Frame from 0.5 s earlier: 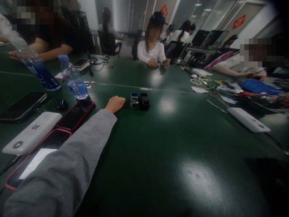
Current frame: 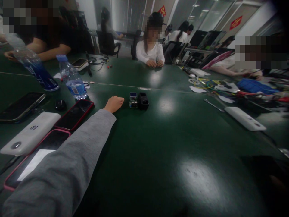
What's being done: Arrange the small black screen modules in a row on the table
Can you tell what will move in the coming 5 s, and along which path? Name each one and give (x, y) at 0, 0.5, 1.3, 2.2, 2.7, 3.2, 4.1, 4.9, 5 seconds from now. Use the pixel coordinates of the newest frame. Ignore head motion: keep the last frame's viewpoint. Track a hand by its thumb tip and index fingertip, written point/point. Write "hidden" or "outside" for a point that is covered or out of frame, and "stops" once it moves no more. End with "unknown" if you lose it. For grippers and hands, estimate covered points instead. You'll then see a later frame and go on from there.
black screen module: hidden hidden (130, 133) (134, 127) stops

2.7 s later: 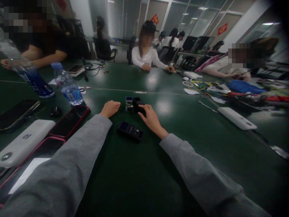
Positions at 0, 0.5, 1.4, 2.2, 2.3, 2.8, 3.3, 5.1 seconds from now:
right hand: (139, 113)/(139, 106) (140, 113)/(140, 106) (140, 113)/(142, 106) (140, 111)/(142, 104) (141, 110)/(143, 104) (142, 111)/(143, 104) (148, 105)/(149, 103) (197, 126)/(198, 112)

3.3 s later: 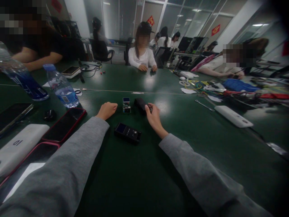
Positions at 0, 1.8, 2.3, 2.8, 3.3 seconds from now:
right hand: (145, 106)/(147, 104) (195, 126)/(196, 112) unknown

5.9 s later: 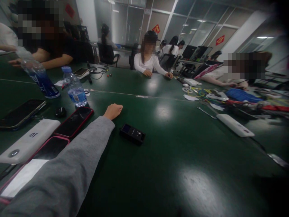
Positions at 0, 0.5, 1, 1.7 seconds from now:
black screen module: hidden hidden (224, 146) (145, 107)

